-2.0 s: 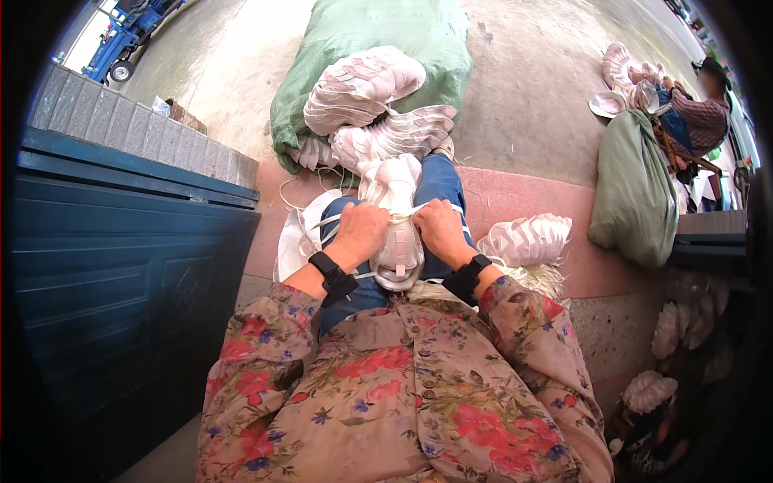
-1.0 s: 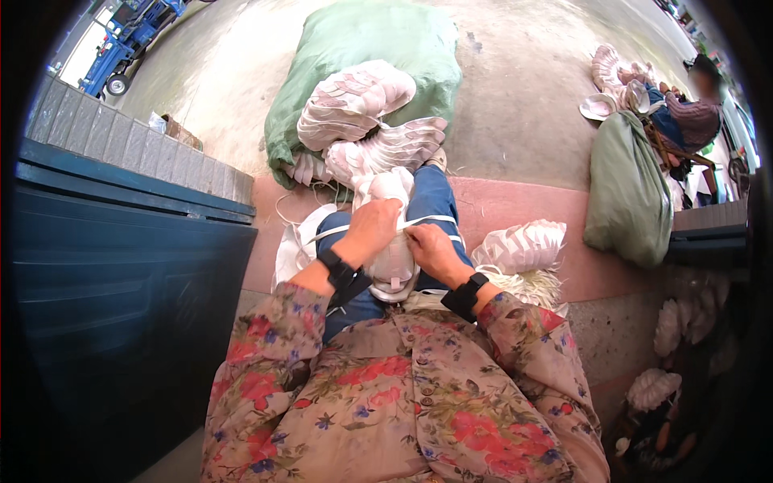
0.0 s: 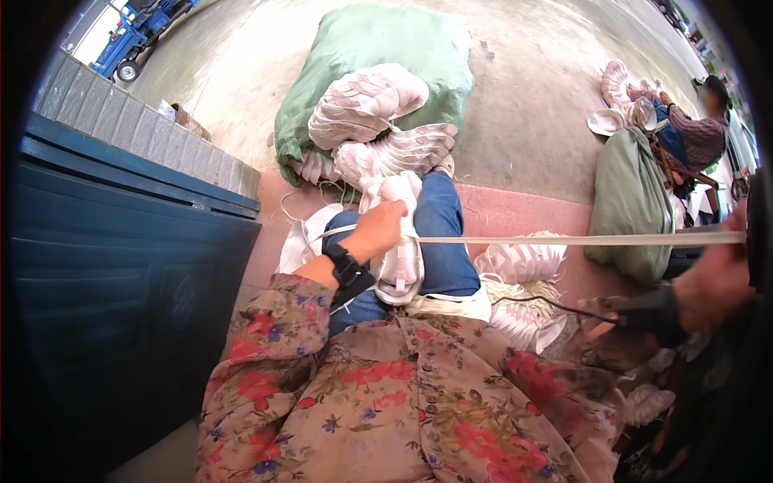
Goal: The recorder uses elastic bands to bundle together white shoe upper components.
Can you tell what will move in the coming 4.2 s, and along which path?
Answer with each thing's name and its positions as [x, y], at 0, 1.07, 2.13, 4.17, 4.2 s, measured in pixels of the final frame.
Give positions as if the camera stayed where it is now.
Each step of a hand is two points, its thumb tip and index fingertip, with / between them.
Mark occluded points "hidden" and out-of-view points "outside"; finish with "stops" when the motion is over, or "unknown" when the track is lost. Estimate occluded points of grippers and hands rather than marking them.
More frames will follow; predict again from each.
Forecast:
white shoelace: [543, 240] [434, 234] [396, 241] stops
left hand: [401, 227]/[404, 213] [382, 228]/[380, 226] [213, 185]/[216, 192] [384, 247]/[378, 244] [384, 247]/[377, 243]

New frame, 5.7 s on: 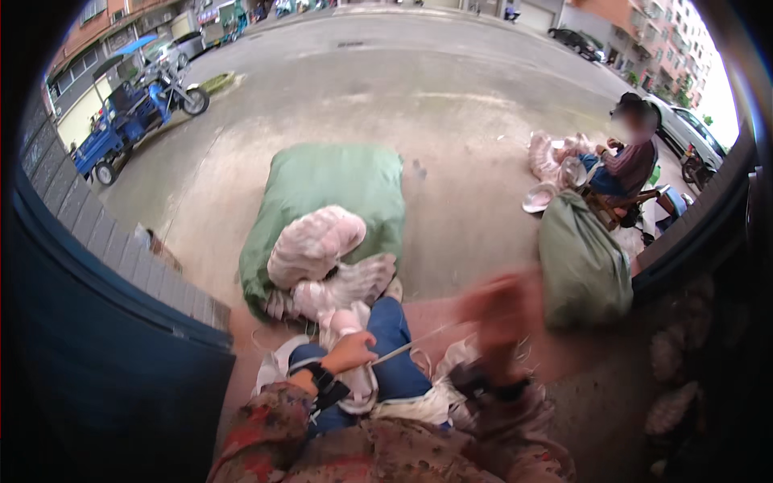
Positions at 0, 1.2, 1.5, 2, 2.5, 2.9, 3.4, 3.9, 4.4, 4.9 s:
white shoelace: [408, 345] [392, 353] [407, 334] [427, 340] [332, 362] [362, 359] [363, 364] [358, 359] [359, 357] [343, 344]
left hand: [373, 354]/[371, 343] [337, 350]/[336, 341] [336, 351]/[339, 344] [354, 363]/[356, 363] [172, 288]/[181, 291] [345, 356]/[344, 359] [347, 374]/[345, 375] [351, 366]/[351, 366] [359, 364]/[356, 364] [286, 257]/[293, 258]
right hand: [476, 311]/[469, 304] [351, 372]/[354, 372] [540, 269]/[538, 283] [579, 280]/[566, 277] [389, 352]/[389, 344] [379, 369]/[386, 374] [381, 367]/[385, 363] [374, 366]/[369, 353] [370, 360]/[370, 350] [383, 356]/[381, 364]

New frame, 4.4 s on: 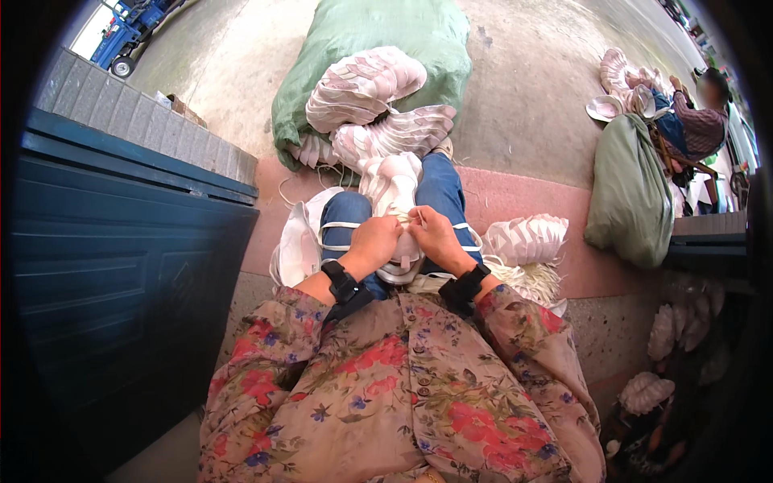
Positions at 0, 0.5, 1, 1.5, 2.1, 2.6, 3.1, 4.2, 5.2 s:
white shoelace: [403, 219] [394, 197] [373, 191] [395, 217] [388, 218] [397, 227] stops
left hand: [402, 227]/[398, 226] [338, 78]/[347, 80] [275, 85]/[284, 87] [381, 240]/[382, 235] [357, 215]/[354, 216] [204, 234]/[203, 240] [361, 239]/[364, 227] [359, 229]/[357, 222] [371, 232]/[367, 230]
right hand: [416, 224]/[417, 212] [433, 220]/[428, 230] [411, 231]/[413, 232] [409, 226]/[407, 217] [403, 228]/[398, 210] [599, 180]/[601, 174] [434, 230]/[428, 223] [435, 227]/[434, 214] [431, 236]/[434, 242]

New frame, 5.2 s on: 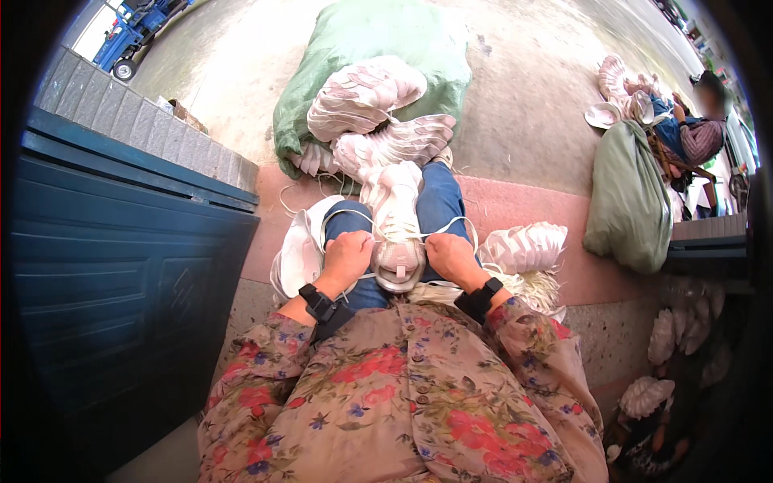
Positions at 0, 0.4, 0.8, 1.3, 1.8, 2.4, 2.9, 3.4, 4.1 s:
white shoelace: [399, 235] [400, 235] [400, 236] [401, 237] [398, 232] [402, 236] [415, 236] [456, 207] [395, 235]
left hand: [372, 241]/[368, 238] [377, 244]/[377, 245] [384, 254]/[375, 249] [379, 247]/[377, 239] [371, 236]/[369, 234] [373, 237]/[368, 236] [372, 237]/[366, 235] [381, 238]/[379, 233] [290, 193]/[297, 194]
right hand: [431, 244]/[434, 250] [427, 250]/[428, 250] [425, 248]/[425, 249] [428, 250]/[430, 247] [424, 247]/[420, 240] [435, 219]/[433, 222] [390, 246]/[391, 245] [567, 179]/[555, 167] [494, 209]/[494, 213]

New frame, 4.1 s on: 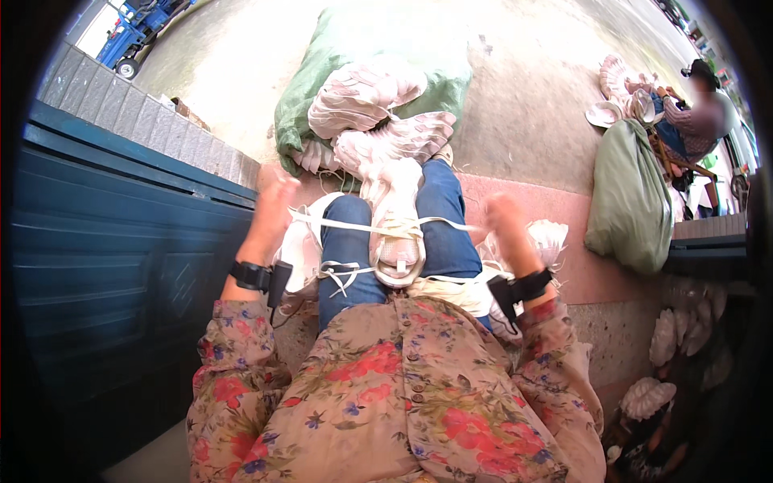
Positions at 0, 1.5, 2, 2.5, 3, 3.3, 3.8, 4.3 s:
white shoe upper with pink tongue: [300, 251] [300, 251] [300, 251] [300, 251] [300, 251] [300, 251] [301, 247] [271, 210]
left hand: [292, 185]/[300, 187] [379, 246]/[374, 247] [381, 245]/[376, 246] [381, 252]/[379, 248] [410, 199]/[404, 195] [296, 214]/[291, 202] [284, 240]/[281, 242] [244, 198]/[240, 202]
right hand: [495, 204]/[495, 209] [430, 247]/[426, 246] [431, 247]/[428, 245] [429, 251]/[424, 247] [422, 194]/[426, 195] [449, 251]/[447, 248] [463, 244]/[460, 244] [434, 235]/[435, 247]

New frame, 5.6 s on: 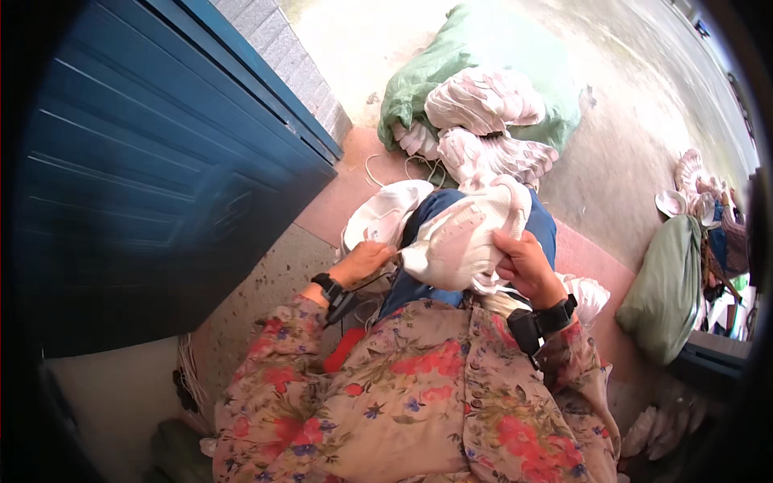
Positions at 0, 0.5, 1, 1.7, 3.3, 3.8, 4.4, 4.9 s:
stack of white and pink shoe uppers: [465, 239] [520, 244] [504, 236] [476, 228] [492, 232] [492, 232] [489, 233] [485, 243]
white shoe upper with pink tongue: [380, 217] [445, 234] [417, 222] stops
white shoelace: hidden hidden [540, 285] [517, 280] [523, 260] [544, 260] [511, 230] [494, 229]
left hand: [392, 249]/[389, 257] [472, 312]/[492, 279] [457, 283]/[464, 267] [432, 275]/[440, 259] [498, 263]/[486, 274] [525, 270]/[517, 275] [484, 278]/[487, 272] [486, 231]/[481, 227]
right hand: [497, 232]/[495, 238] [548, 227]/[540, 223] [517, 282]/[498, 287] [495, 268]/[481, 264] [485, 287]/[491, 277] [588, 214]/[577, 211] [520, 229]/[514, 229] [507, 233]/[505, 236]

